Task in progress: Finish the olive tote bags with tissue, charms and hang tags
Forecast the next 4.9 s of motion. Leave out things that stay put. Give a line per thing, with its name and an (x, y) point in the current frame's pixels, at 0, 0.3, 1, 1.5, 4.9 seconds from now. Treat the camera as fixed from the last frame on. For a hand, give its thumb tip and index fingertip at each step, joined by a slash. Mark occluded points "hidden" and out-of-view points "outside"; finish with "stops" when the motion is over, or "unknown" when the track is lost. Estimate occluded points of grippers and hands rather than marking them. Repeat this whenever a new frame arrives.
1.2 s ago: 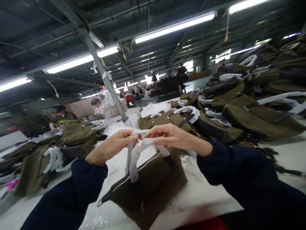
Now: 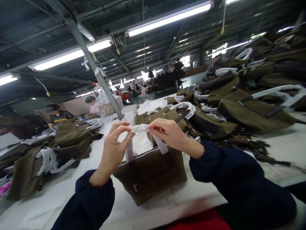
left hand: (134, 133)/(133, 133) (133, 134)/(133, 134) (127, 142)/(126, 138) (147, 129)/(145, 131) unknown
right hand: (149, 134)/(148, 131) (148, 134)/(148, 134) (150, 141)/(152, 134) (150, 133)/(156, 132) (144, 134)/(144, 136)

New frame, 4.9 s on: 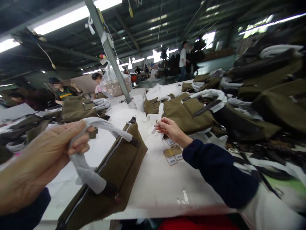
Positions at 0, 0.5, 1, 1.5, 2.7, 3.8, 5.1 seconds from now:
white tissue strip: (159, 118) (178, 148) (169, 148) (135, 126) (152, 129) (141, 121) (148, 128)
right hand: (158, 123)/(158, 126) (182, 153)/(182, 152) (157, 151)/(157, 149) (164, 133)/(149, 124) (157, 127)/(161, 139) (141, 126)/(157, 132) unknown

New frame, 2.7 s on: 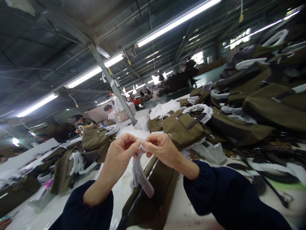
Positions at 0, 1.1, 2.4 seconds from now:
olive tote bag with wrapped handles: (152, 195) (145, 200) (159, 208)
white tissue strip: (141, 146) (133, 142) (142, 146)
left hand: (142, 140)/(140, 145) (133, 137)/(129, 136) (144, 155)/(142, 142)
right hand: (143, 144)/(147, 151) (135, 145)/(145, 147) unknown

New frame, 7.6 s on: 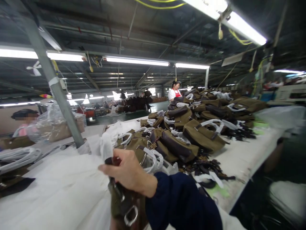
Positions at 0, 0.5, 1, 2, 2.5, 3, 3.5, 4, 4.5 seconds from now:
olive tote bag with leopard charm: (128, 201) outside outside outside stops
thin clear plastic tag fastener: hidden hidden hidden hidden hidden (183, 223) outside outside (145, 223)
right hand: (98, 169)/(112, 168) (132, 163)/(131, 160) (144, 220)/(139, 207) (182, 225)/(184, 224) (186, 227)/outside (184, 229)/(184, 227) outside outside (148, 221)/(148, 227)

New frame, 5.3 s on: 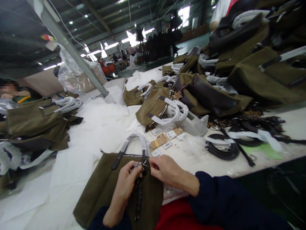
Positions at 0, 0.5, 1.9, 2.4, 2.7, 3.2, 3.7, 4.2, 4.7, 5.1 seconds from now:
left hand: (142, 165)/(143, 168) (142, 165)/(143, 170) (142, 162)/(144, 166) (141, 162)/(143, 165) (138, 161)/(139, 163) (141, 162)/(142, 165) (141, 170)/(139, 172) (138, 167)/(136, 171) (138, 168)/(137, 170) (137, 167)/(141, 164)
right hand: (151, 169)/(154, 171) (150, 167)/(152, 168) (149, 162)/(148, 163) (148, 157)/(143, 160) (153, 159)/(160, 162) (143, 163)/(144, 161) (145, 165)/(147, 167) (148, 166)/(148, 168) (144, 165)/(145, 167) (144, 165)/(143, 164)

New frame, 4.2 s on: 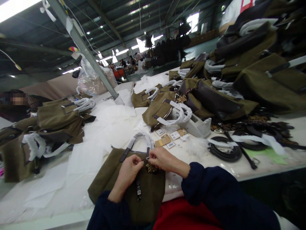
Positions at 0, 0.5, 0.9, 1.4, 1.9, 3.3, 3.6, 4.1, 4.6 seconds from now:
thin clear plastic tag fastener: (146, 160) (145, 161) (146, 159) (147, 156) hidden hidden hidden (148, 151) (151, 151)
left hand: (143, 162)/(141, 165) (143, 162)/(142, 165) (142, 162)/(146, 159) (146, 158)/(148, 161) (149, 157)/(148, 159) (147, 157)/(148, 157) (146, 157)/(148, 158) (141, 152)/(142, 154) (150, 153)/(148, 154)
right hand: (152, 161)/(152, 163) (149, 161)/(149, 162) (149, 160)/(147, 160) (150, 160)/(150, 162) (145, 161)/(148, 163) (150, 156)/(151, 155) (149, 154)/(151, 154) (156, 150)/(156, 150) (155, 149)/(158, 151)

